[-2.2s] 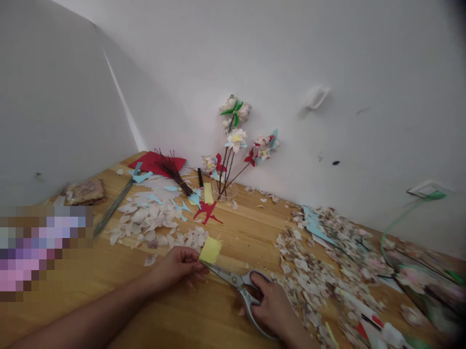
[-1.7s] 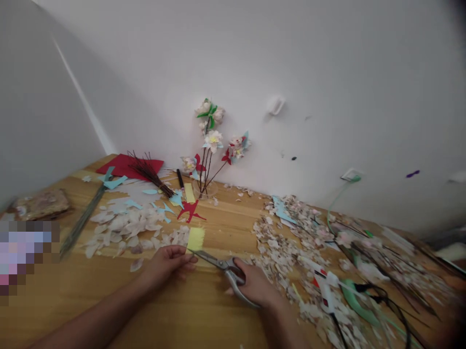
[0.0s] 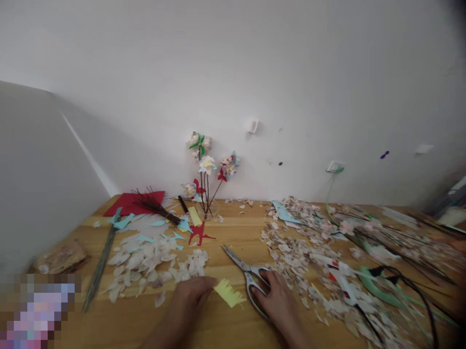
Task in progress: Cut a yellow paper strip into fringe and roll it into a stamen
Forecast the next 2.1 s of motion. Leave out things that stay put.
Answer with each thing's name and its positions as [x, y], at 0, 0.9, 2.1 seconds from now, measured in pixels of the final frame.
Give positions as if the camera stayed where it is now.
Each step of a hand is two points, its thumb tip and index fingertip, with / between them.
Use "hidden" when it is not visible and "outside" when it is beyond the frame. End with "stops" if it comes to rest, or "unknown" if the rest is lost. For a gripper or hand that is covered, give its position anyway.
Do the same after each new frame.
yellow fringed paper strip: [229, 293] [229, 286] [218, 288]
silver scissors: [248, 271] [249, 269] [254, 261]
left hand: [211, 289]/[221, 287] [214, 280]/[216, 270] [216, 282]/[213, 288]
right hand: [257, 285]/[259, 276] [233, 275]/[240, 272] [243, 276]/[247, 280]

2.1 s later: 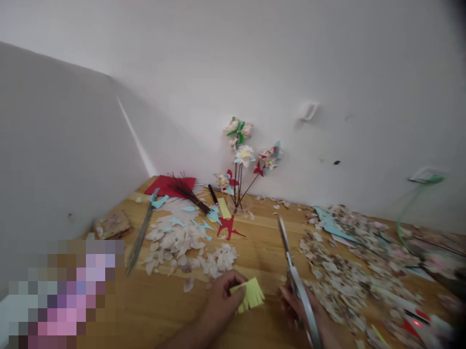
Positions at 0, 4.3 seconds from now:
yellow fringed paper strip: [250, 294] [210, 249]
left hand: [249, 287]/[244, 292] [219, 245]/[217, 245]

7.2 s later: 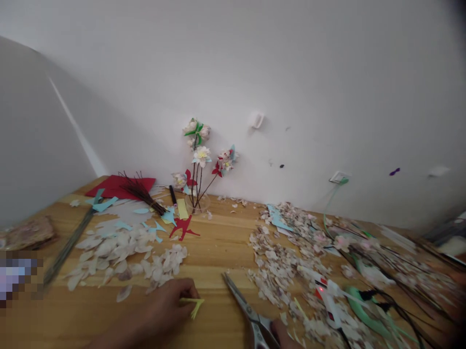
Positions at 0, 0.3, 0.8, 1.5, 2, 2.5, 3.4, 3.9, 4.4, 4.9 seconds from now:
yellow fringed paper strip: [195, 305] [202, 304] [203, 287] [200, 279] [198, 271] [207, 282] [200, 279] [202, 281] [208, 297] [209, 295]
silver scissors: hidden hidden [248, 286] [242, 276] stops
white hot glue gun: [328, 297] [328, 297] [328, 297] [328, 297] [326, 288] [342, 289] [344, 315] [295, 299] [276, 298] [261, 302]
left hand: [191, 304]/[196, 306] [196, 303]/[203, 305] [194, 291]/[210, 267] [205, 338]/[213, 294] [201, 310]/[217, 288] [192, 301]/[209, 289] [234, 291]/[240, 269] [195, 324]/[204, 290] [192, 309]/[210, 306] [204, 310]/[211, 310]

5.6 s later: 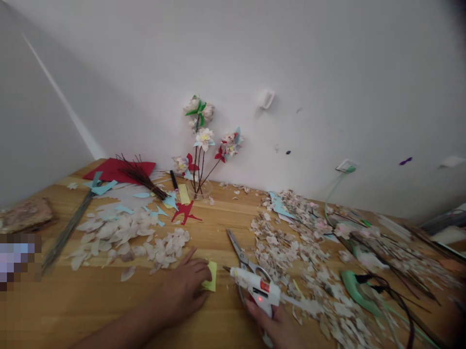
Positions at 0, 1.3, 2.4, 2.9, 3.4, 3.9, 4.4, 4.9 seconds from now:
yellow fringed paper strip: [211, 276] hidden [208, 276] [204, 269] [203, 274] stops
white hot glue gun: [261, 290] [272, 279] [252, 270] [239, 271] [236, 267] [235, 265] stops
right hand: [248, 300]/[248, 295] [258, 280]/[257, 278] [241, 275]/[241, 272] [226, 278]/[227, 275] [223, 272]/[225, 269] [222, 271]/[224, 267] stops

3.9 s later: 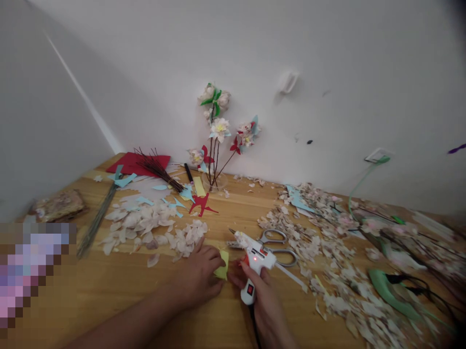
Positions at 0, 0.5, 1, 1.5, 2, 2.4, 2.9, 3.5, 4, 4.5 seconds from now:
yellow fringed paper strip: [222, 265] [223, 264] [224, 265] [224, 263] [227, 266] [227, 270] stops
white hot glue gun: [256, 257] [255, 254] [257, 255] [259, 257] [278, 288] [261, 282] [261, 276] [261, 278] [260, 286] [258, 297]
left hand: [219, 281]/[227, 272] [217, 270]/[225, 273] [218, 260]/[224, 256] [218, 261]/[224, 256] [221, 263]/[225, 266] [221, 267]/[226, 269] [222, 276]/[235, 262] [221, 268]/[235, 253] [221, 269]/[234, 252] [217, 274]/[231, 250]
right hand: [244, 262]/[244, 258] [243, 261]/[243, 257] [245, 261]/[245, 256] [246, 264]/[246, 259] [266, 297]/[264, 304] [255, 295]/[254, 300] [256, 288]/[254, 286] [256, 290]/[257, 298] [254, 297]/[253, 305] [251, 311]/[249, 315]

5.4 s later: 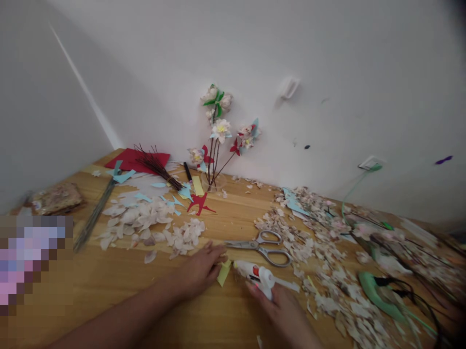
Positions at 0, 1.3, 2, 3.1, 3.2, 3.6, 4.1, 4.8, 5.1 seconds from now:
white hot glue gun: [257, 275] [250, 295] [270, 293] [285, 280] [285, 281] [285, 280] [287, 280] stops
left hand: [218, 267]/[229, 251] [215, 269]/[228, 251] [214, 270]/[229, 251] [209, 284]/[236, 261] [210, 285]/[237, 262] [212, 287]/[239, 263] [206, 287]/[238, 264] [207, 285]/[241, 272] [206, 285]/[242, 272]
right hand: [250, 282]/[251, 295] [244, 305]/[243, 314] [264, 304]/[258, 306] [277, 284]/[271, 278] [278, 284]/[271, 278] [279, 284]/[271, 279] [280, 283]/[274, 278] stops

